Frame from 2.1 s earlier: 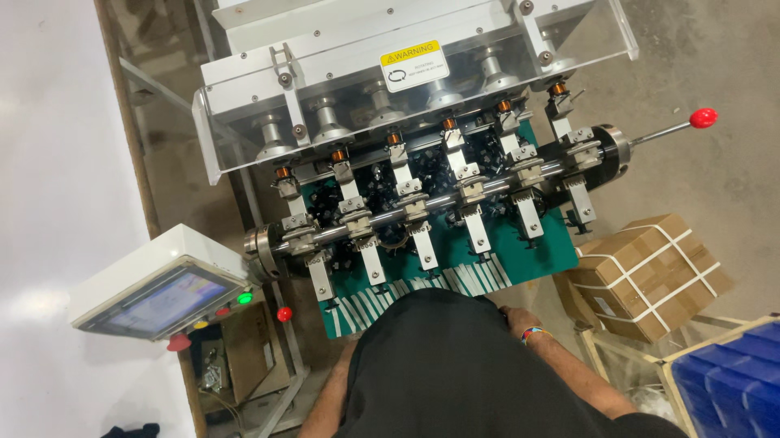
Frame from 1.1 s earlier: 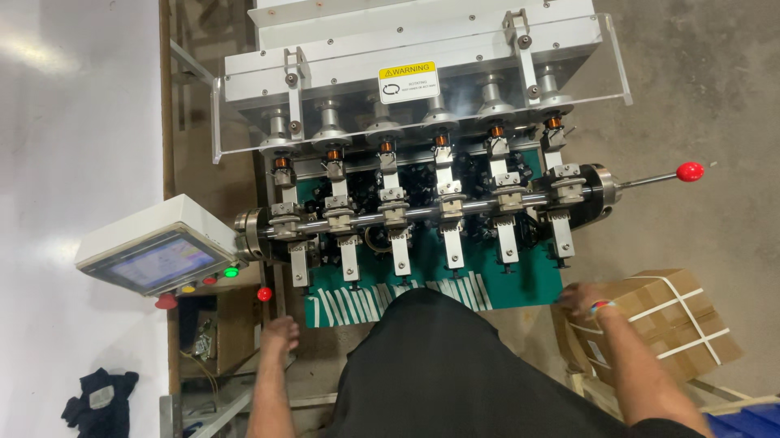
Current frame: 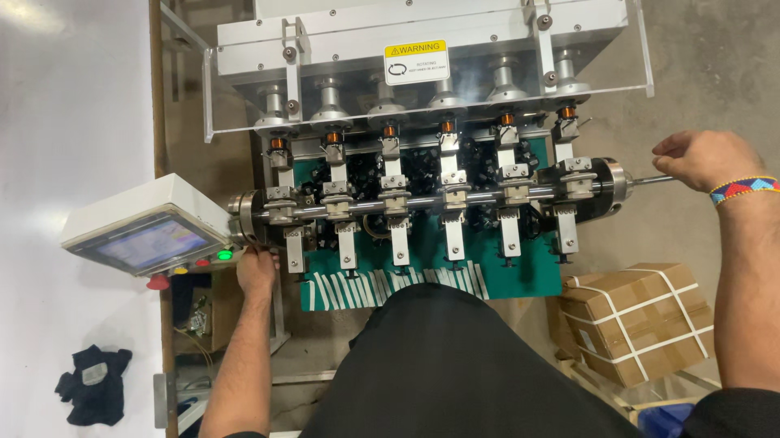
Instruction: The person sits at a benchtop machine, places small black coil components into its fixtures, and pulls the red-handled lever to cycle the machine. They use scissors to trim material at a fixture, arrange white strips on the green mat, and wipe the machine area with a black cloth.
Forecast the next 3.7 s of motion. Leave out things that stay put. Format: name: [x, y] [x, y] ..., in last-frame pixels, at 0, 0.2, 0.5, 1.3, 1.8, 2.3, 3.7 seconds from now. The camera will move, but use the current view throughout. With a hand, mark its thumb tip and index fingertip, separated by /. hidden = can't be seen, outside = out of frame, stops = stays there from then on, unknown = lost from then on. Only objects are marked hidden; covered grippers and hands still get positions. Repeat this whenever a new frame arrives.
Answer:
right hand: [660, 163]/[662, 153] [659, 164]/[664, 155] [652, 163]/[665, 156] [655, 155]/[668, 157] [652, 154]/[667, 156] stops

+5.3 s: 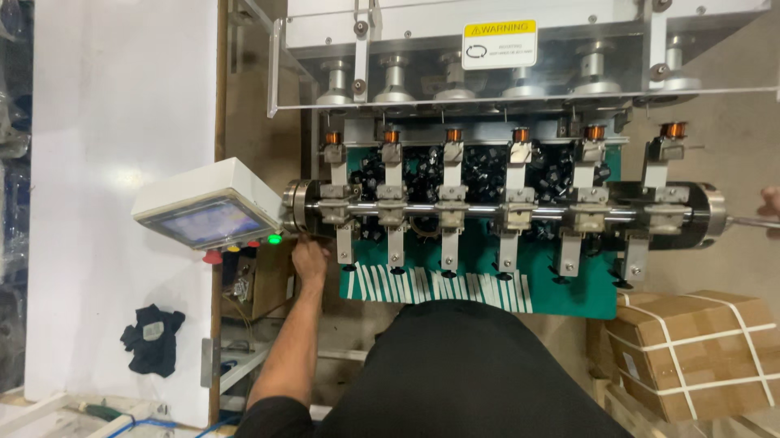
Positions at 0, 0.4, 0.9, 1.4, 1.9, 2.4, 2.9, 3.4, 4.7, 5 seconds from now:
black-handled scissors: hidden hidden hidden hidden hidden [546, 273] [469, 296] [449, 291] [444, 301] [456, 303]
left hand: [302, 222]/[317, 233] [262, 230]/[299, 219] [264, 234]/[299, 234] [398, 301]/[396, 314] [402, 302]/[400, 318] [407, 311]/[404, 323] [386, 326]/[379, 329] [380, 323]/[382, 327] [361, 323]/[357, 332] [361, 331]/[357, 340]

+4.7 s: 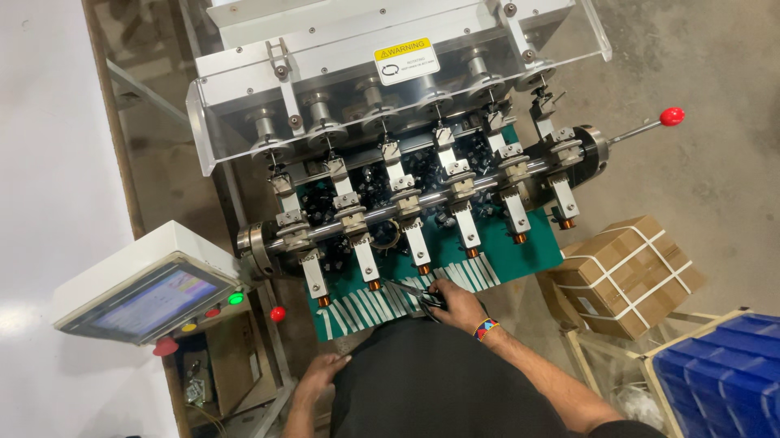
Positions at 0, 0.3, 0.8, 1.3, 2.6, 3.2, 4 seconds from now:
black-handled scissors: [425, 296] [437, 292] [546, 268] [688, 87] [694, 133] [564, 134] [627, 144]
left hand: [352, 353]/[351, 365] [354, 362]/[353, 374] [429, 315]/[428, 322] [566, 107]/[557, 109] [593, 105]/[584, 107] [513, 129]/[501, 136] [544, 112]/[534, 109]
right hand: [432, 308]/[433, 290] [443, 305]/[444, 286] [563, 276]/[550, 258] [709, 111]/[690, 72] [716, 142]/[682, 119] [581, 147]/[567, 119] [653, 153]/[621, 130]

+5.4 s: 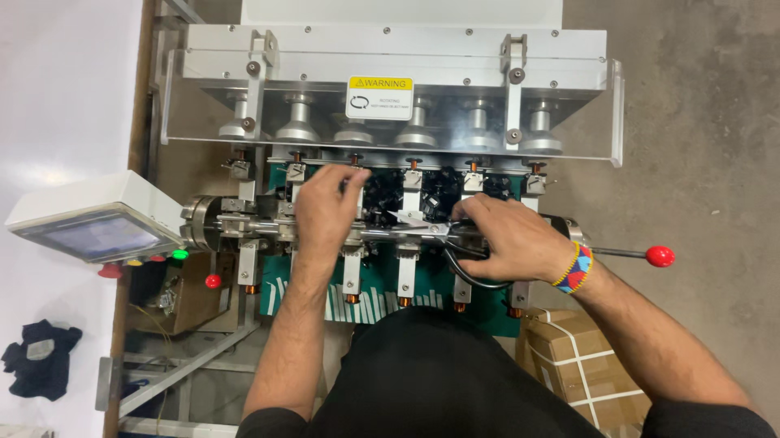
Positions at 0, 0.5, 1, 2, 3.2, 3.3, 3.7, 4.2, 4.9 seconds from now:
black-handled scissors: [448, 234] [377, 227] [422, 270] [313, 223] [242, 214] [248, 226] [359, 326] hidden hidden
left hand: [366, 174]/[359, 176] [338, 172]/[331, 175] [366, 186]/[365, 187] [263, 171]/[260, 173] [214, 174]/[212, 176] [199, 166]/[197, 165] [239, 182]/[239, 182] [259, 188]/[255, 184] [510, 195]/[484, 191]
right hand: [462, 261]/[459, 216] [388, 242]/[392, 207] [437, 292]/[429, 253] [322, 241]/[324, 208] [251, 231]/[255, 196] [257, 246]/[259, 211] [368, 340]/[368, 322] [469, 257]/[473, 247] [471, 350]/[470, 343]

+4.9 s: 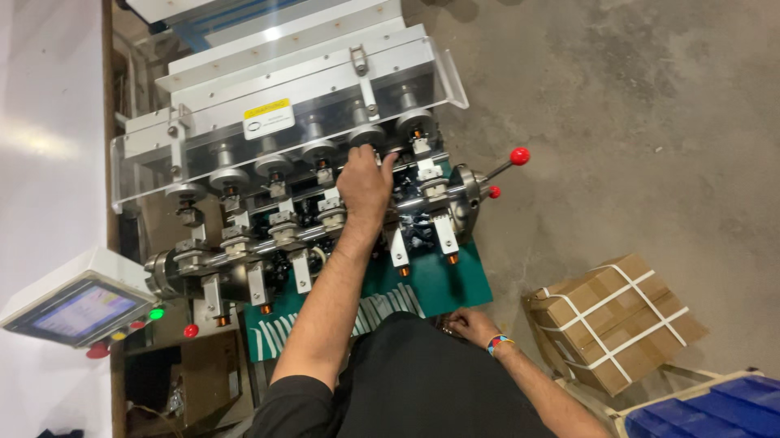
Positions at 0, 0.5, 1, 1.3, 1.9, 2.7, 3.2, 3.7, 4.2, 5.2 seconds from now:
black bobbin with copper coil: [452, 258] [452, 258] [452, 258] [452, 258] [452, 265] [310, 317] [322, 341] [348, 304] [357, 322] [333, 317]
white tape strip: hidden hidden hidden hidden hidden [405, 300] [405, 300] [405, 300] [410, 301] [343, 326]
left hand: [393, 154]/[373, 158] [393, 157]/[388, 165] [465, 241]/[460, 234] [433, 268]/[423, 273] [456, 285]/[454, 289] [311, 327]/[313, 305] [322, 350]/[327, 330] [347, 312]/[345, 296] [360, 332]/[354, 315] [322, 326]/[330, 310]
right hand: [445, 321]/[444, 316] [520, 340]/[522, 335] [493, 324]/[494, 311] [481, 296]/[480, 287] [457, 257]/[448, 266] [340, 309]/[329, 341] [332, 324]/[338, 325] [354, 338]/[355, 350] [402, 286]/[399, 283] [350, 338]/[351, 336]

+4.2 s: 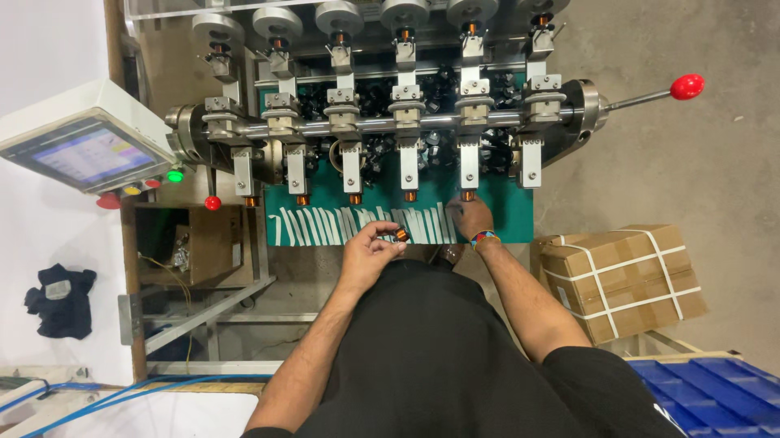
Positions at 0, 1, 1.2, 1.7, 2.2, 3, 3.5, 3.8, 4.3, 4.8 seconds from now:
black bobbin with copper coil: [400, 235] [380, 225] [380, 239] [398, 239] [441, 235] [493, 222] [490, 217] stops
black bobbin with copper coil: [468, 195] [468, 195] [468, 195] [468, 195] [468, 195] [468, 195] [467, 195] [420, 252] [356, 205] [382, 217]
white tape strip: [451, 223] [386, 236] [383, 242] [397, 239] [442, 236] hidden hidden hidden hidden hidden
left hand: [401, 245]/[396, 226] [367, 231]/[375, 216] [365, 234]/[379, 229] [392, 253]/[399, 205] [443, 238]/[430, 209] [432, 218]/[427, 217] [447, 245]/[443, 237] [412, 261]/[425, 239] [365, 219]/[366, 195] [386, 232]/[392, 214]
right hand: [447, 206]/[444, 201] [395, 251]/[396, 249] [386, 241]/[385, 235] [406, 238]/[407, 230] [446, 249]/[445, 228] [488, 223]/[488, 211] [470, 191]/[455, 195] [439, 233]/[429, 256] [391, 255]/[385, 267] [404, 254]/[402, 264]

